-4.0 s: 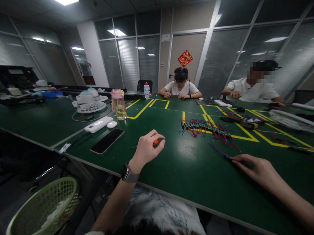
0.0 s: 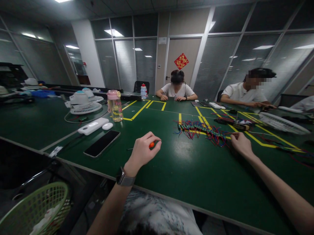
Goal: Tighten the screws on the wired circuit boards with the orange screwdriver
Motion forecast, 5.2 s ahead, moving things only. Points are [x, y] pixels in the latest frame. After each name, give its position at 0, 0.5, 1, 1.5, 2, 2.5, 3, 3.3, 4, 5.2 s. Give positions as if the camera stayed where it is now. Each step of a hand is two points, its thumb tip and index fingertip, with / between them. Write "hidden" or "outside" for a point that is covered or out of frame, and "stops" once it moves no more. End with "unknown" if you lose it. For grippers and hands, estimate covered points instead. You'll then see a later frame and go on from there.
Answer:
small green circuit board with wires: [228, 138] [221, 138] stops
small green circuit board with wires: [180, 127] [180, 127] [177, 128] [174, 129] [174, 129] [174, 129] [174, 129] [174, 129] [174, 130] [170, 131]
right hand: [230, 134]/[226, 136] [183, 128]/[180, 125] [180, 129]/[176, 128] [176, 130]/[175, 129] [177, 131]/[175, 129] [176, 132]/[174, 129] [175, 133]/[175, 131] [175, 133]/[175, 131] [176, 131]/[175, 130] [174, 133]/[171, 130]

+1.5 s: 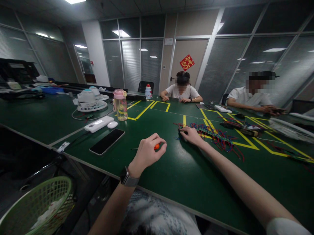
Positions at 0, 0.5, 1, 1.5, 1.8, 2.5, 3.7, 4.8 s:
small green circuit board with wires: [180, 131] [181, 131] [180, 131] [180, 131] [180, 131] [180, 132] [176, 133] [168, 137]
right hand: [181, 132]/[179, 131] [182, 133]/[179, 130] [181, 134]/[179, 131] [180, 135]/[179, 133] [180, 135]/[179, 133] [181, 133]/[179, 131] [178, 135]/[175, 131] [173, 139]/[169, 137]

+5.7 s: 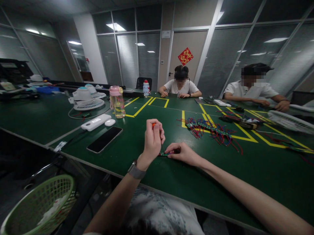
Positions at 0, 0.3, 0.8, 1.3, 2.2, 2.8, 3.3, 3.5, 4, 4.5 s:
orange and black screwdriver: [155, 129] [157, 130] [157, 130] [171, 130] [169, 134] [168, 135] [167, 135] [165, 134] stops
left hand: [159, 124]/[160, 127] [161, 125]/[162, 128] [161, 126]/[163, 129] [174, 127]/[178, 128] [177, 130]/[178, 127] [170, 124]/[177, 121] [171, 125]/[175, 121] [173, 128]/[173, 125] [169, 123]/[172, 122] [164, 121]/[171, 118]

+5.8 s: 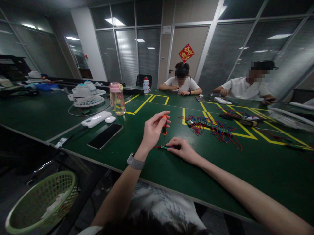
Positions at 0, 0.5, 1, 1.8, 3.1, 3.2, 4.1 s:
left hand: [167, 118]/[171, 112] [173, 119]/[174, 118] [169, 115]/[172, 113] [171, 117]/[173, 114] [171, 118]/[174, 112] [173, 120]/[173, 114] [168, 116]/[173, 111]

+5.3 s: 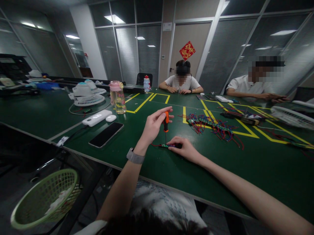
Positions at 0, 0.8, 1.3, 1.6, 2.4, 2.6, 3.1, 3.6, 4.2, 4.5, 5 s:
left hand: [167, 114]/[173, 108] [172, 118]/[175, 112] [172, 117]/[173, 114] [173, 118]/[173, 112] [172, 118]/[174, 111] [170, 115]/[174, 108] [171, 117]/[172, 111] [166, 113]/[172, 110] [170, 115]/[171, 111] [171, 116]/[173, 110] [168, 114]/[173, 111]

